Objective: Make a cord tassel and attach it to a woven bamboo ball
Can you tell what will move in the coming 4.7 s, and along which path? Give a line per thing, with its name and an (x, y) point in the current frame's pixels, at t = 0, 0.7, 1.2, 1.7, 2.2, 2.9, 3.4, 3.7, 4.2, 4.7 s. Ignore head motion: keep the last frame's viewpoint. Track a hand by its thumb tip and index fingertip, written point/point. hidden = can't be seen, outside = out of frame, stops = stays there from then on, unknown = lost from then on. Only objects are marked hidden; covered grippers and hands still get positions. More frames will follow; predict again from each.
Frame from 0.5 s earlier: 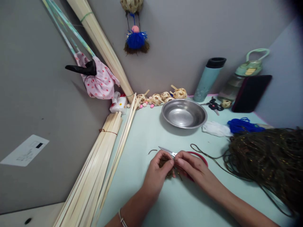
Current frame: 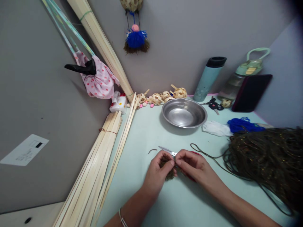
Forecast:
right hand: (174, 159)/(176, 164) (173, 162)/(177, 166) (174, 160)/(177, 165) (175, 158)/(177, 166) (175, 158)/(176, 165) (173, 163)/(176, 166) (176, 158)/(179, 163) (174, 159)/(176, 163) (177, 157)/(177, 158) (176, 158)/(177, 157)

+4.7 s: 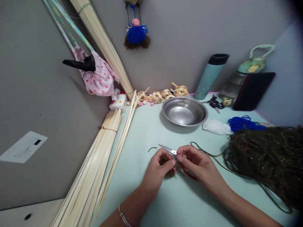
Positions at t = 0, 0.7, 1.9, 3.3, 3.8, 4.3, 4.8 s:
right hand: (176, 155)/(177, 155) (174, 156)/(176, 163) (175, 163)/(177, 166) (174, 162)/(178, 166) (175, 159)/(178, 162) (194, 148)/(191, 150) (247, 93)/(268, 89)

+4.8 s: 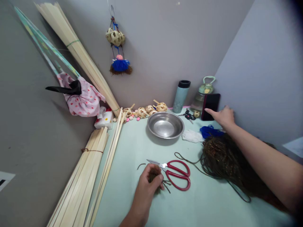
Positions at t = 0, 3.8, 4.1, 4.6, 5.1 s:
small brown cord tassel: (155, 178) (155, 179) (163, 188) (167, 194) (166, 191)
left hand: (164, 173)/(161, 173) (164, 174)/(160, 173) (174, 183)/(170, 180) (173, 183)/(170, 180) (174, 184)/(169, 183)
right hand: (207, 109)/(218, 106) (163, 178)/(159, 182) (173, 177)/(170, 176) (173, 188)/(176, 195) (174, 186)/(175, 186)

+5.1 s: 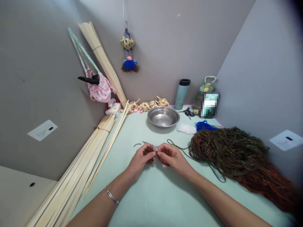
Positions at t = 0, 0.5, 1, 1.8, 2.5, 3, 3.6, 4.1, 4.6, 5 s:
right hand: (157, 152)/(159, 155) (156, 151)/(158, 154) (157, 150)/(158, 153) (157, 150)/(159, 152) (157, 150)/(159, 152) (157, 150)/(159, 153) (157, 150)/(159, 152) (157, 150)/(159, 152) (163, 142)/(162, 145) (156, 150)/(162, 158)

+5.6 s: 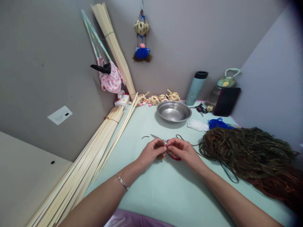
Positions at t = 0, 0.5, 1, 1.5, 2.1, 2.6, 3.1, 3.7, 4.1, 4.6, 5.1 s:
left hand: (169, 148)/(165, 148) (168, 146)/(165, 147) (165, 141)/(163, 143) (167, 145)/(165, 146) (168, 145)/(165, 147) (167, 147)/(165, 148) (165, 143)/(164, 146) (168, 147)/(166, 147) stops

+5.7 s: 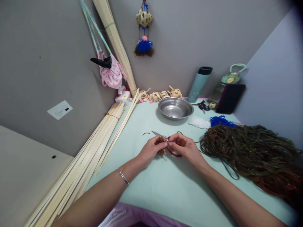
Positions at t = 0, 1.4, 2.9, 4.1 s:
right hand: (167, 143)/(170, 142) (166, 143)/(168, 145) (167, 143)/(170, 147) (168, 140)/(171, 149)

